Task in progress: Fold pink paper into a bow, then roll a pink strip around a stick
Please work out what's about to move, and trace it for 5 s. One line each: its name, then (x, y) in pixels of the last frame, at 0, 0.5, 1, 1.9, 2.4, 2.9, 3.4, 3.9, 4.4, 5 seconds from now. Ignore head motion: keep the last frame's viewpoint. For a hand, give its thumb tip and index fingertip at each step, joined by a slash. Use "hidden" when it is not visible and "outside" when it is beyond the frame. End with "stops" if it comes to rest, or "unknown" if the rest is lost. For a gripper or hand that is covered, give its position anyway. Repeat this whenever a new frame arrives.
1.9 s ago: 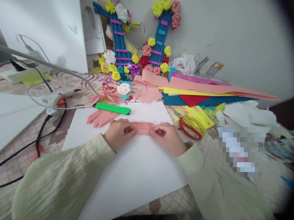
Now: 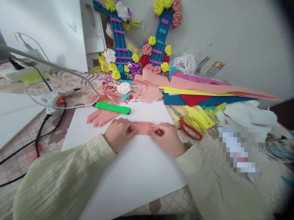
left hand: (136, 130)/(130, 133) (135, 130)/(128, 131) (137, 129)/(128, 129) (131, 130)/(121, 130) (131, 132)/(136, 130) (130, 132)/(139, 124) (131, 132)/(138, 125) (132, 132)/(138, 128) (131, 132)/(138, 127) (134, 126)/(138, 125)
right hand: (153, 132)/(155, 137) (152, 133)/(153, 135) (145, 138)/(136, 135) (163, 141)/(153, 142) (162, 132)/(155, 128) (154, 134)/(149, 127) (160, 128)/(153, 125) (155, 128)/(151, 125) (150, 133)/(145, 131) (150, 123)/(146, 122)

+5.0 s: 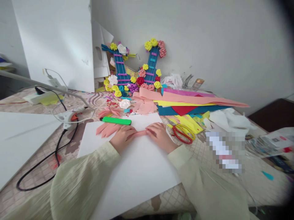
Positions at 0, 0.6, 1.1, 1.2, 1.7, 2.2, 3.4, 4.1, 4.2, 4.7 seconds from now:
folded pink paper strip: (142, 133) (142, 135) (143, 136) (143, 137) (143, 136) (144, 137) (145, 141) (146, 137) (148, 136) (143, 132)
left hand: (135, 134)/(139, 134) (137, 137)/(138, 131) (139, 138)/(140, 134) (139, 140)/(140, 132) (137, 139)/(139, 138) (137, 140)/(140, 133) (141, 144)/(141, 147) (141, 140)/(141, 144) (142, 140)/(142, 144) (141, 136)/(141, 140)
right hand: (148, 131)/(145, 130) (148, 136)/(147, 135) (149, 138)/(147, 134) (150, 137)/(148, 134) (149, 138)/(147, 133) (150, 136)/(148, 132) (151, 137)/(149, 137) (151, 138)/(149, 136) (150, 138)/(149, 137) (145, 126)/(143, 129)

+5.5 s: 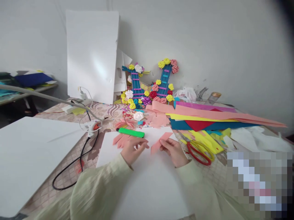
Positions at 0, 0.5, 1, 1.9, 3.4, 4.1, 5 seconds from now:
green utility knife: (131, 133) (134, 133) (132, 127) (110, 132) stops
folded pink paper strip: (126, 141) (126, 141) (126, 141) (126, 141) hidden (149, 141) (150, 139)
left hand: (146, 142)/(148, 143) (129, 134)/(135, 131) (128, 130)/(130, 126) (107, 136)/(109, 133) unknown

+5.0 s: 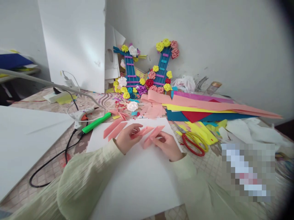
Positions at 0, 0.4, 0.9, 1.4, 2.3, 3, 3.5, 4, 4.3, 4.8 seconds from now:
folded pink paper strip: (153, 136) (151, 134) (148, 137) (149, 137) (153, 137) (152, 137) (152, 137) (151, 136) (152, 136) (156, 143)
folded pink paper strip: (142, 131) (143, 135) (142, 138) (144, 136) (149, 133) (149, 133) (148, 133) (147, 134) (148, 135) (146, 136)
left hand: (142, 136)/(143, 127) (142, 139)/(145, 129) (147, 142)/(148, 135) (148, 141)/(147, 131) (147, 140)/(149, 139) (146, 139)/(145, 131) (148, 141)/(147, 144) (146, 137)/(144, 142) (148, 140)/(144, 146) unknown
right hand: (151, 138)/(152, 137) (151, 140)/(156, 125) (152, 139)/(150, 137) (155, 136)/(155, 130) (153, 139)/(153, 133) (156, 136)/(156, 132) (155, 135)/(155, 132) (158, 136)/(157, 134) (156, 137)/(155, 134) (154, 136)/(154, 134)

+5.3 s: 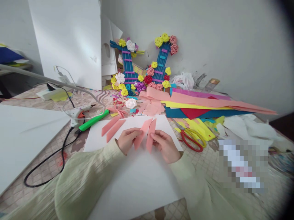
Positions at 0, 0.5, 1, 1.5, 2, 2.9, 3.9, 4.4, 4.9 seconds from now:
folded pink paper strip: (142, 134) (143, 133) (144, 133) (145, 134) (147, 136) (148, 138) (145, 135) stops
left hand: (144, 131)/(144, 133) (144, 132)/(146, 131) (144, 134)/(146, 133) (144, 135)/(148, 135) (146, 137)/(149, 135) (148, 137)/(147, 136) (138, 137)/(143, 132) stops

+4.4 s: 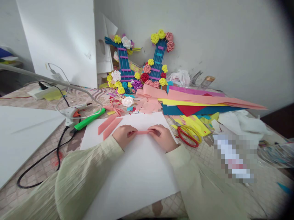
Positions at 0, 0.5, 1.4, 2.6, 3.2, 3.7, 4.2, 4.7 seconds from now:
folded pink paper strip: (143, 133) (143, 133) (146, 133) (146, 134) (146, 134) (143, 137) stops
folded pink paper strip: (143, 133) (143, 133) (146, 133) (146, 134) (146, 134) (143, 137) stops
folded pink paper strip: (112, 128) (112, 128) (112, 128) (123, 136) (129, 139) (137, 136) (140, 136) (141, 137)
left hand: (135, 133)/(139, 133) (134, 134)/(138, 133) (144, 135)/(145, 137) (122, 135)/(124, 132) (127, 142)/(126, 139) (140, 133)/(140, 134) (143, 134)/(141, 134) (143, 135)/(142, 134)
right hand: (150, 132)/(147, 130) (151, 132)/(148, 131) (147, 133)/(146, 136) (148, 132)/(146, 134) (147, 133)/(146, 135) (145, 136)/(142, 137) (145, 136)/(144, 131) (145, 136)/(145, 135)

